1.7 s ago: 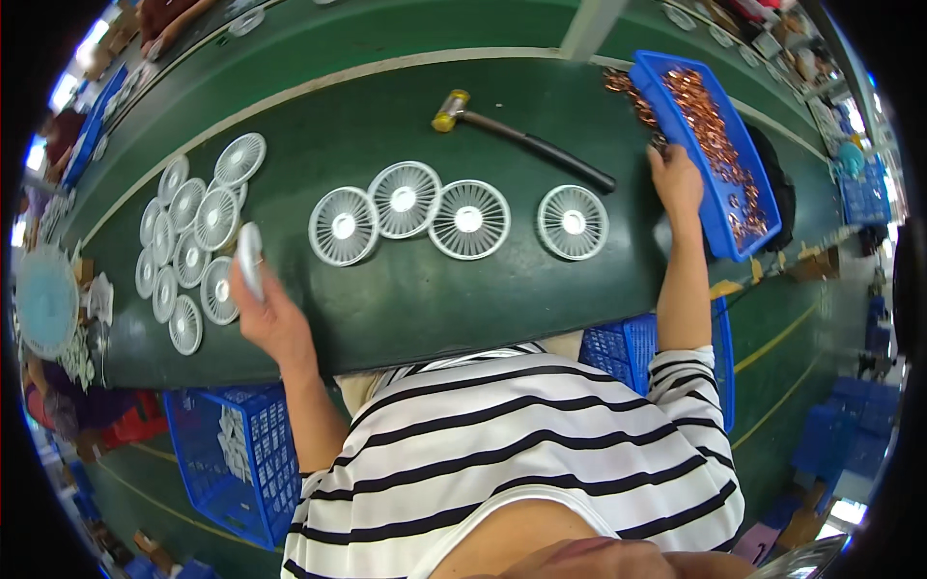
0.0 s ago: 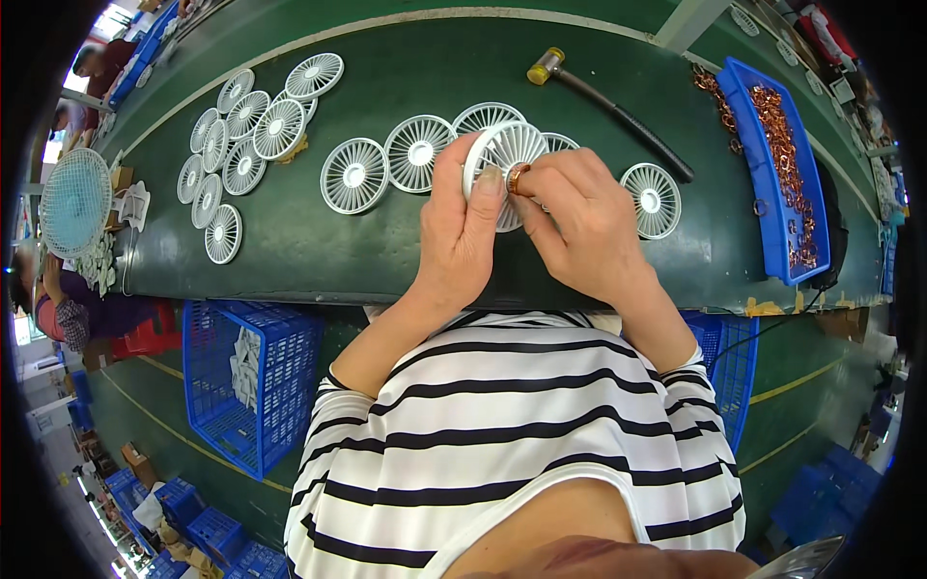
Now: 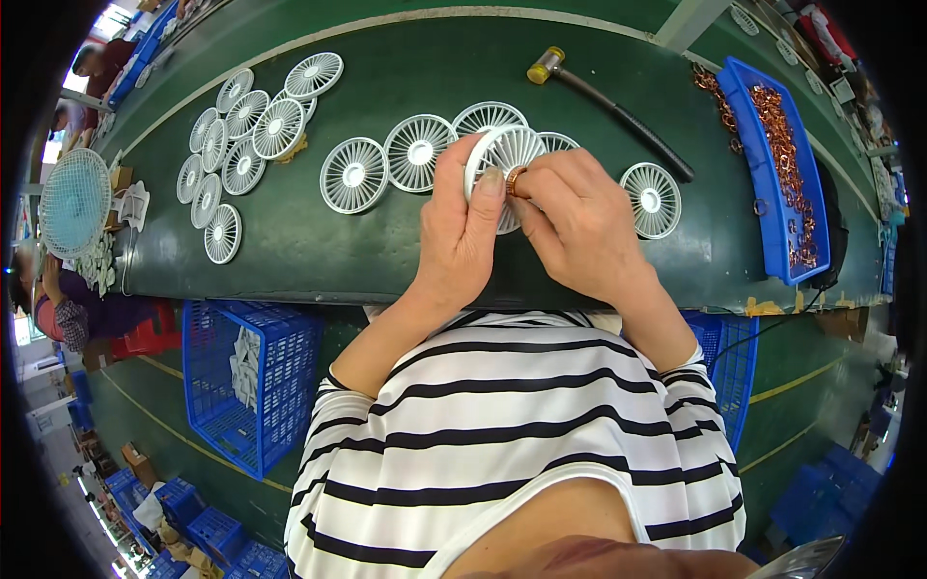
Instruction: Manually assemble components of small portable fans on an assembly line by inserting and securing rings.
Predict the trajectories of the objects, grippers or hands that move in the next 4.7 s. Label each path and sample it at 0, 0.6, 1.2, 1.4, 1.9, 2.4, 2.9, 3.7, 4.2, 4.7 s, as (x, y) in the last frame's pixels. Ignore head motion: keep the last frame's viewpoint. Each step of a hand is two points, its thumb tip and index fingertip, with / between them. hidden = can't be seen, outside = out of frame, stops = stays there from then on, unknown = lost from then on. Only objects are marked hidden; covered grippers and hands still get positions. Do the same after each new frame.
white round fan grille: (507, 177) (516, 230) (317, 156) (266, 178) (290, 188) stops
handful of copper rings: hidden hidden hidden hidden hidden (768, 167) (757, 171) (699, 111) (701, 136) (701, 136)
left hand: (489, 172)/(486, 139) (515, 228)/(507, 180) (322, 164)/(286, 148) (271, 186)/(246, 170) (449, 90)/(444, 59) (776, 121)/(764, 88) (781, 160)/(772, 149) (731, 73)/(716, 73) (693, 99)/(688, 99) (757, 113)/(753, 108)
right hand: (523, 200)/(529, 189) (533, 257)/(521, 239) (731, 132)/(736, 105) (790, 130)/(796, 128) (757, 128)/(754, 118) (774, 255)/(796, 208) (751, 175)/(772, 161) (697, 107)/(714, 93) (742, 106)/(738, 93) (755, 143)/(754, 132)

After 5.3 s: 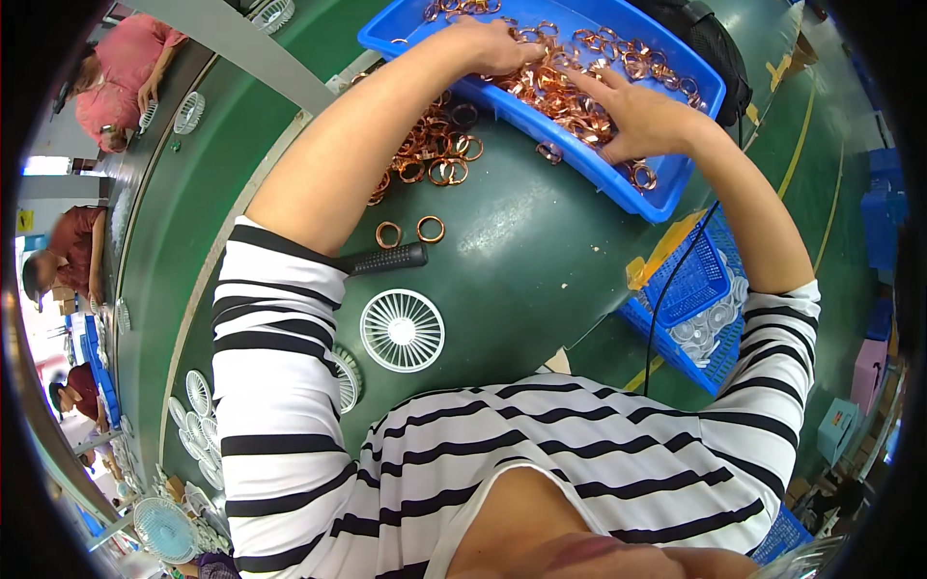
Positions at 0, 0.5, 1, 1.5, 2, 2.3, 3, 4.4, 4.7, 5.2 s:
yellow-headed mallet: (355, 263) (355, 263) (355, 263) (355, 263) (355, 263) (355, 263) (320, 255) (440, 312) (408, 313) (396, 286)
white round fan grille: (401, 330) (401, 330) (401, 330) (401, 330) (401, 330) (401, 330) (401, 330) (364, 325) (360, 332) (238, 282)
white round fan grille: (346, 379) (346, 379) (346, 379) (346, 379) (346, 379) (346, 379) (346, 379) (346, 379) (346, 379) (313, 361)
handful of copper rings: (558, 90) (539, 66) (430, 74) (404, 153) (373, 173) stops
left hand: (553, 57)/(509, 27) (539, 16)/(519, 20) (401, 20)/(395, 24) (364, 150)/(358, 131) (314, 427)/(305, 414) (279, 465)/(270, 461) (302, 429)/(285, 420) (402, 339)/(301, 295) (401, 355)/(302, 303) (344, 377)/(271, 332)
right hand: (601, 161)/(569, 71) (535, 89)/(532, 42) (419, 92)/(416, 44) (436, 154)/(408, 93) (461, 207)/(474, 193) (414, 226)/(426, 217) (364, 224)/(373, 205) (522, 343)/(502, 309) (489, 338)/(465, 307) (473, 299)/(457, 269)

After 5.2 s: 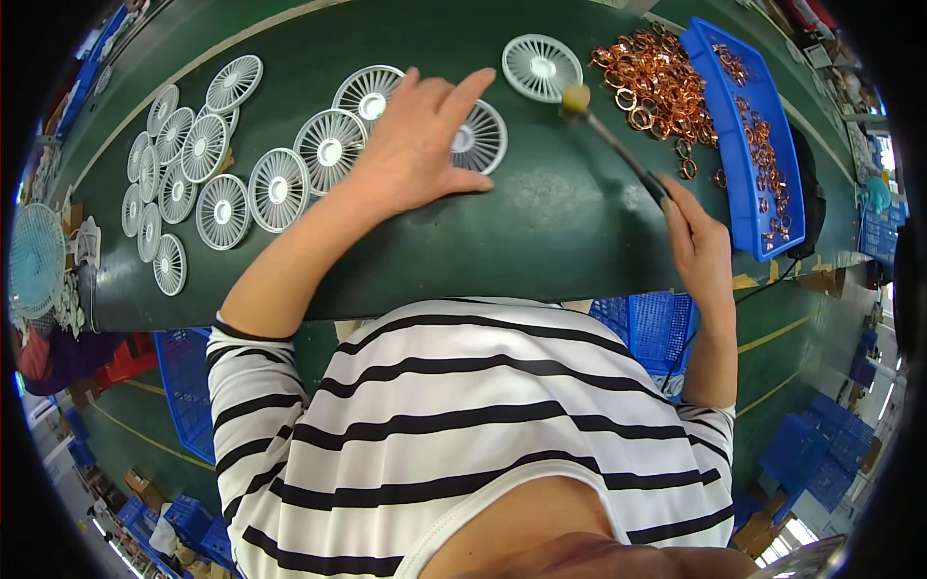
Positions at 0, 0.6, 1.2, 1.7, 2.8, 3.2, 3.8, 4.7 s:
yellow-headed mallet: (623, 151) (558, 138) (592, 100) (479, 130) (478, 127) (397, 166) (373, 240) (504, 53)
white round fan grille: (468, 138) (477, 136) (484, 36) stops
white round fan grille: (372, 103) (372, 103) (418, 117) (421, 116) (421, 55) stops
white round fan grille: (278, 190) (278, 190) (278, 190) (278, 190) (281, 193) (309, 201) (321, 186) (321, 186)
white round fan grille: (223, 211) (223, 211) (223, 211) (223, 211) (223, 211) (223, 211) (232, 213) (365, 202)
left hand: (478, 178)/(490, 73) (502, 172)/(458, 52) (430, 154)/(407, 47) (433, 155)/(391, 47) (314, 220)/(248, 135) (340, 228)/(260, 149) (268, 217)/(186, 200) (387, 251)/(368, 174)
right hand: (671, 205)/(667, 180) (614, 202)/(606, 162) (643, 178)/(631, 136) (543, 168)/(532, 139) (544, 167)/(532, 137) (477, 195)/(450, 160) (439, 237)/(417, 212) (547, 93)/(569, 76)

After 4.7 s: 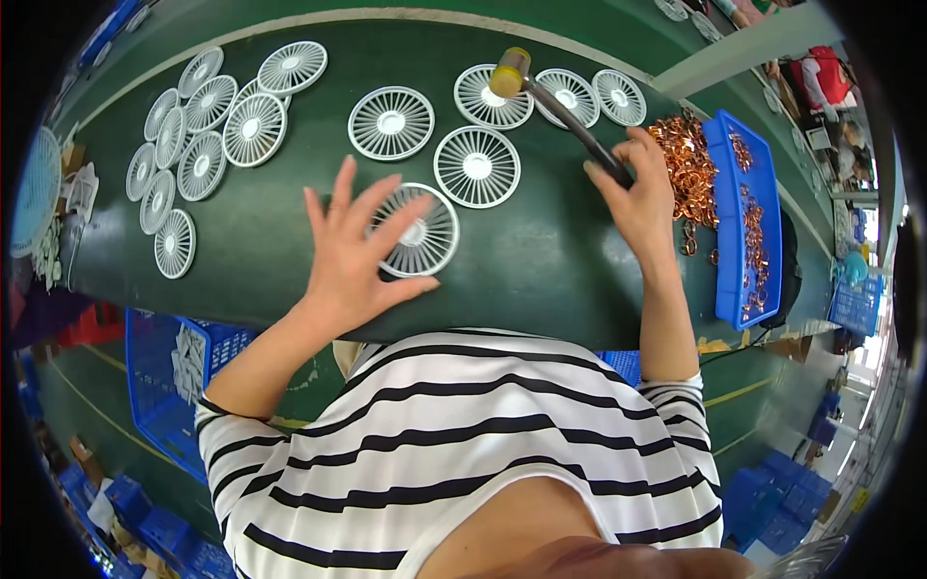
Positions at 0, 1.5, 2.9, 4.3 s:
yellow-headed mallet: (568, 120) (576, 186) stops
white round fan grille: (293, 68) (293, 68) (391, 236) (513, 245)
copper ring: hidden hidden (541, 231) (510, 243)
left hand: (421, 282)/(427, 205) (477, 47)/(471, 7) (409, 230)/(361, 187) (502, 261)/(506, 201)
right hand: (595, 166)/(617, 155) (650, 150)/(655, 151) (541, 247)/(547, 242) (516, 259)/(524, 232)

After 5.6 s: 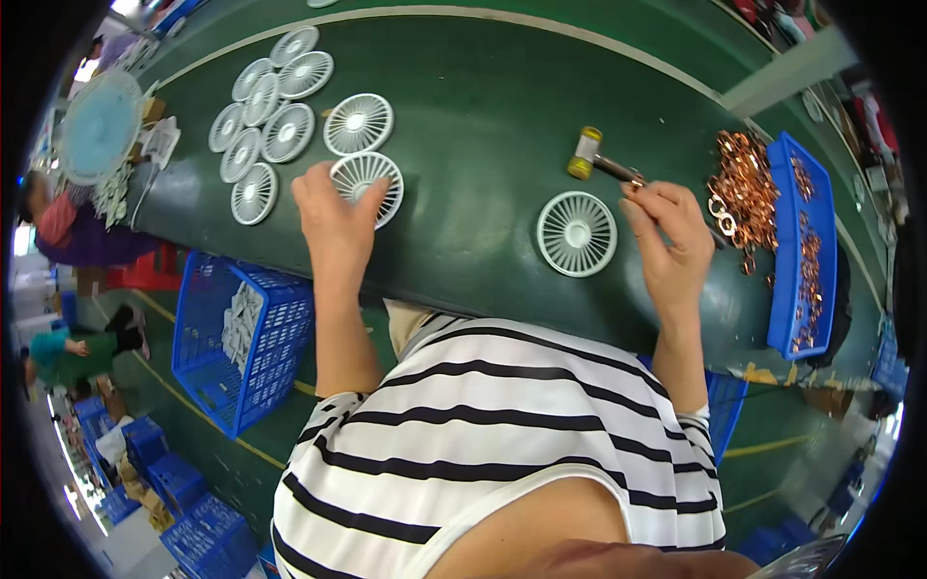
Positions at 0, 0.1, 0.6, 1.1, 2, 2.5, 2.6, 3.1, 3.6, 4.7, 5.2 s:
white round fan grille: (365, 190) (409, 178) (588, 216) (584, 262) (527, 193) (518, 191) stops
white round fan grille: (358, 124) (358, 124) (358, 124) (358, 124) (358, 124) (359, 124) (359, 129) (430, 147) (565, 177) (572, 248) (573, 249)
copper ring: (634, 185) (636, 198) (591, 213) hidden hidden hidden hidden hidden hidden hidden hidden
copper ring: hidden hidden hidden hidden hidden (688, 156) (690, 157) (676, 170) (616, 194) (578, 255) (572, 251)
left hand: (377, 177)/(335, 163) (409, 165)/(390, 163) (561, 197)/(563, 186) (566, 240)/(567, 204) (538, 255)/(549, 195) (378, 127)/(335, 92) (384, 132)/(325, 88) (435, 147)/(417, 145) (531, 160)/(537, 171) (568, 240)/(567, 194) (564, 232)/(566, 199)
right hand: (631, 207)/(635, 190) (624, 219)/(633, 206) (581, 231)/(596, 232) (562, 279)/(564, 249) (702, 189)/(709, 199) (694, 137)/(701, 149) (699, 137)/(704, 144) (682, 165)/(691, 172) (621, 207)/(629, 196) (574, 275)/(567, 234) (571, 263)/(571, 239)

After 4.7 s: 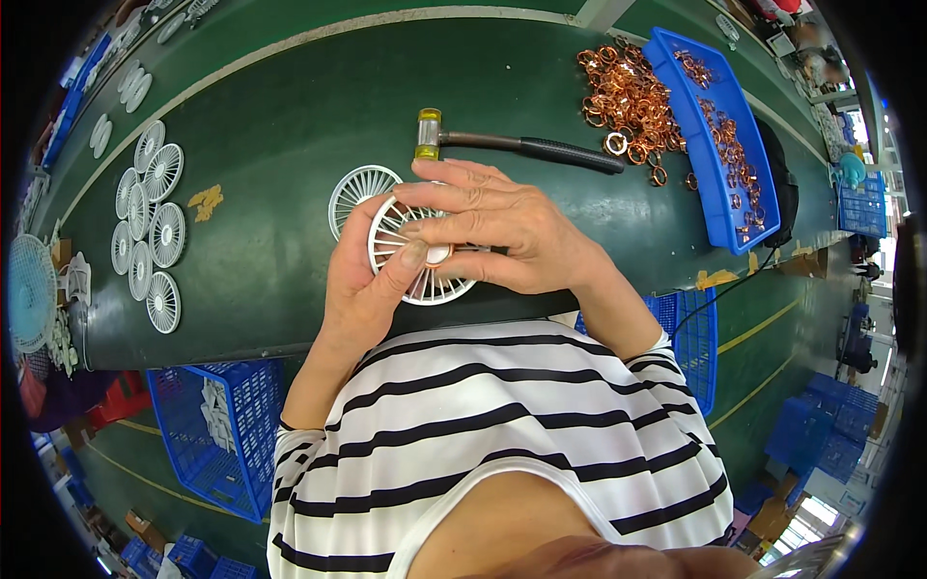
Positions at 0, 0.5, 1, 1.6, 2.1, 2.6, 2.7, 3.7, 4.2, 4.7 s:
white round fan grille: (426, 249) (433, 247) (438, 232) (320, 200) (257, 257) stops
white round fan grille: (167, 234) (167, 234) (167, 234) (167, 234) (167, 235) (153, 231) (188, 217) (452, 219) (554, 232) (541, 245)
copper ring: hidden hidden hidden hidden (569, 124) (533, 103) (525, 104) (447, 225) hidden hidden
left hand: (418, 244)/(409, 193) (415, 235)/(414, 196) (433, 255)/(404, 203) (336, 231)/(320, 197) (191, 223)/(168, 222) (158, 233)/(154, 235) (184, 232)/(183, 227) (430, 236)/(428, 163) (531, 257)/(564, 221) (267, 192)/(236, 167)
right hand: (443, 274)/(413, 239) (437, 261)/(425, 239) (450, 234)/(435, 174) (604, 133)/(619, 142) (579, 115)/(577, 113) (536, 117)/(544, 114) (533, 121)/(535, 109) (455, 241)/(451, 205) (621, 125)/(624, 125) (627, 128)/(629, 121)

